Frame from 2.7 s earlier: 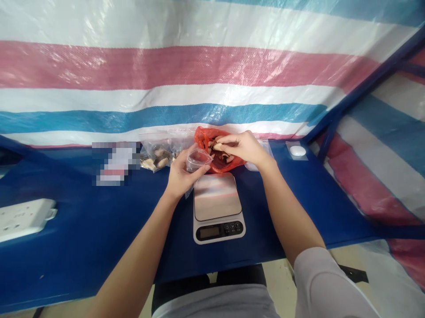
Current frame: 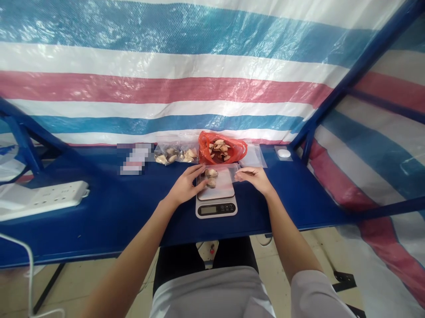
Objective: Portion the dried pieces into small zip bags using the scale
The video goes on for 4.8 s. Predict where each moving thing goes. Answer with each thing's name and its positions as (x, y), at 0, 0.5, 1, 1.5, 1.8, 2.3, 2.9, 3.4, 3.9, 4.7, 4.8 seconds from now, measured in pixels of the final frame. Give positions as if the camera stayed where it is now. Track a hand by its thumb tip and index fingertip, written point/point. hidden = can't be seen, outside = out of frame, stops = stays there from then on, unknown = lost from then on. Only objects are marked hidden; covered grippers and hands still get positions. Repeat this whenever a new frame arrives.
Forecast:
left hand: (207, 181)/(206, 167) (193, 172)/(194, 164) (193, 181)/(193, 170) (193, 181)/(193, 168) unknown
right hand: (237, 174)/(236, 174) (247, 166)/(245, 166) (243, 176)/(241, 168) (242, 176)/(240, 168) (242, 177)/(240, 168) (242, 177)/(240, 168) (242, 177)/(240, 168) (245, 169)/(242, 165) (237, 173)/(237, 171) (222, 157)/(218, 155) (222, 155)/(220, 151)

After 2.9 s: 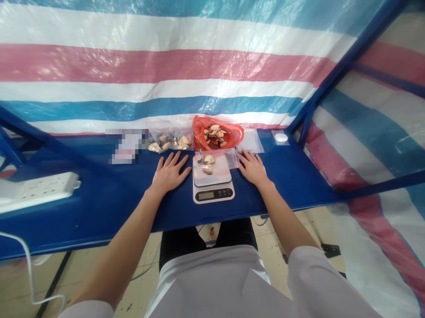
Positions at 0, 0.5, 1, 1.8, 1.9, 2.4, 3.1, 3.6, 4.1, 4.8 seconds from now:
clear zip bag with dried pieces: (214, 163) (214, 163) (214, 163) (206, 158) (207, 158) (209, 158) (208, 161) stops
handful of dried pieces: (207, 163) (207, 163) (208, 165) (201, 169) (204, 168) (210, 168) (209, 170) (210, 171) stops
left hand: (188, 168)/(188, 156) (192, 160)/(193, 150) (204, 165)/(208, 155) (207, 141)/(207, 142) (206, 142)/(204, 144) (202, 139)/(200, 144) (199, 139)/(199, 142) (198, 140)/(196, 143) stops
right hand: (238, 163)/(236, 154) (240, 154)/(238, 150) (233, 159)/(232, 156) (216, 142)/(213, 140) (217, 139)/(214, 136) (214, 136)/(214, 136) (216, 137)/(216, 143) stops

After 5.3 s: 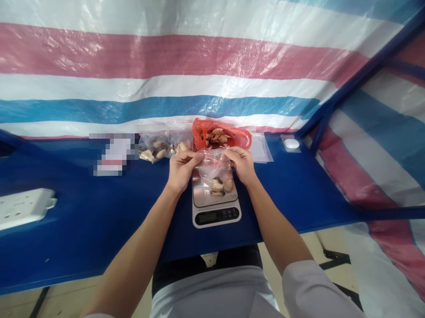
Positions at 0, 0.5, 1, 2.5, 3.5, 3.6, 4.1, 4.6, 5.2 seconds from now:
left hand: (203, 155)/(201, 157) (206, 156)/(203, 156) (208, 156)/(204, 156) (210, 158)/(206, 156) (211, 159)/(209, 158) stops
right hand: (223, 150)/(224, 156) (222, 151)/(223, 156) (220, 152)/(220, 156) (219, 156)/(217, 157) (217, 156)/(218, 160) (218, 156)/(218, 159) (216, 157)/(215, 160) (220, 153)/(219, 158) (215, 157)/(215, 159)

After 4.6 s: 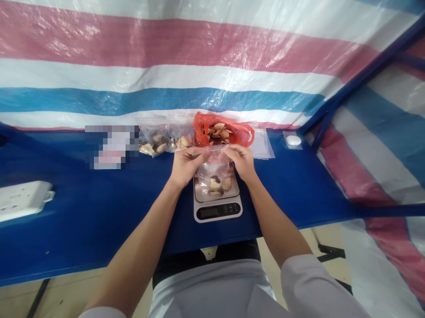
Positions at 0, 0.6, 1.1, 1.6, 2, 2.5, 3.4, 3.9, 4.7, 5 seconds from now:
clear zip bag with dried pieces: (216, 172) (216, 175) (217, 175) (217, 175) (215, 173) (209, 164) (158, 121) (164, 130) (166, 132) (167, 132)
handful of dried pieces: (218, 185) (220, 186) (221, 186) (221, 187) (217, 185) (210, 178) hidden hidden hidden hidden
left hand: (211, 153)/(210, 153) (212, 153)/(210, 154) (212, 152)/(209, 153) (213, 152)/(210, 152) (209, 149)/(207, 152) (195, 142)/(195, 145) (139, 133)/(148, 131) (153, 151)/(160, 140) (160, 143)/(166, 136) (161, 142)/(166, 135)
right hand: (222, 148)/(221, 153) (217, 152)/(217, 154) (218, 151)/(218, 152) (218, 150)/(218, 153) (221, 149)/(220, 153) (218, 151)/(215, 149) (163, 110)/(160, 110) (170, 114)/(168, 108) (168, 143)/(170, 129) (168, 141)/(170, 130)

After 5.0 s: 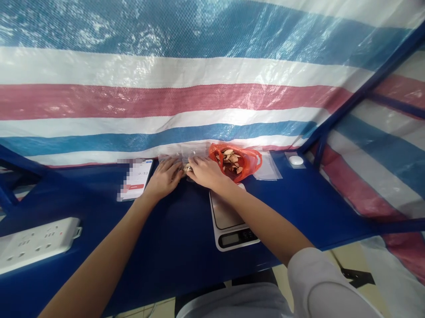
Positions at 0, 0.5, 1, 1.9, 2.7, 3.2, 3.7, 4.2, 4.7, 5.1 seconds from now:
empty clear zip bag: hidden hidden hidden hidden hidden hidden (269, 166) (272, 169) (271, 174) (251, 177)
left hand: (182, 171)/(184, 163) (192, 176)/(194, 168) (204, 190)/(204, 179) (205, 194)/(201, 180) (204, 194)/(201, 181) (202, 194)/(198, 182) (203, 195)/(198, 182) (200, 192)/(199, 185) (244, 176)/(239, 172) (241, 173)/(239, 172)
right hand: (188, 170)/(188, 159) (213, 170)/(207, 164) (263, 179)/(257, 172) (257, 180)/(254, 171) (257, 179)/(254, 171) (255, 176)/(252, 170) (262, 173)/(257, 171) (283, 165)/(277, 165) (274, 166)/(264, 164) (264, 169)/(256, 167)

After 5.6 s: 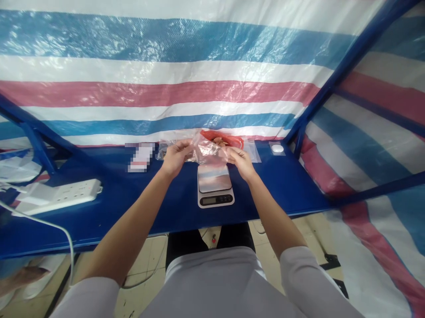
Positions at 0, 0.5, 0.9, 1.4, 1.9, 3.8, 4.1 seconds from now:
empty clear zip bag: (209, 153) (191, 161) (195, 166) (197, 167) (200, 168) (204, 164) (202, 163)
left hand: (197, 147)/(194, 144) (193, 149)/(195, 150) (197, 147)/(197, 143) (206, 149)/(204, 156) (208, 155)/(205, 159) (215, 163)/(206, 144) (213, 165)/(206, 145)
right hand: (226, 147)/(222, 149) (199, 147)/(199, 147) (207, 154)/(206, 154) (208, 157)/(206, 158) (206, 159)/(207, 159) (209, 153)/(207, 152) unknown

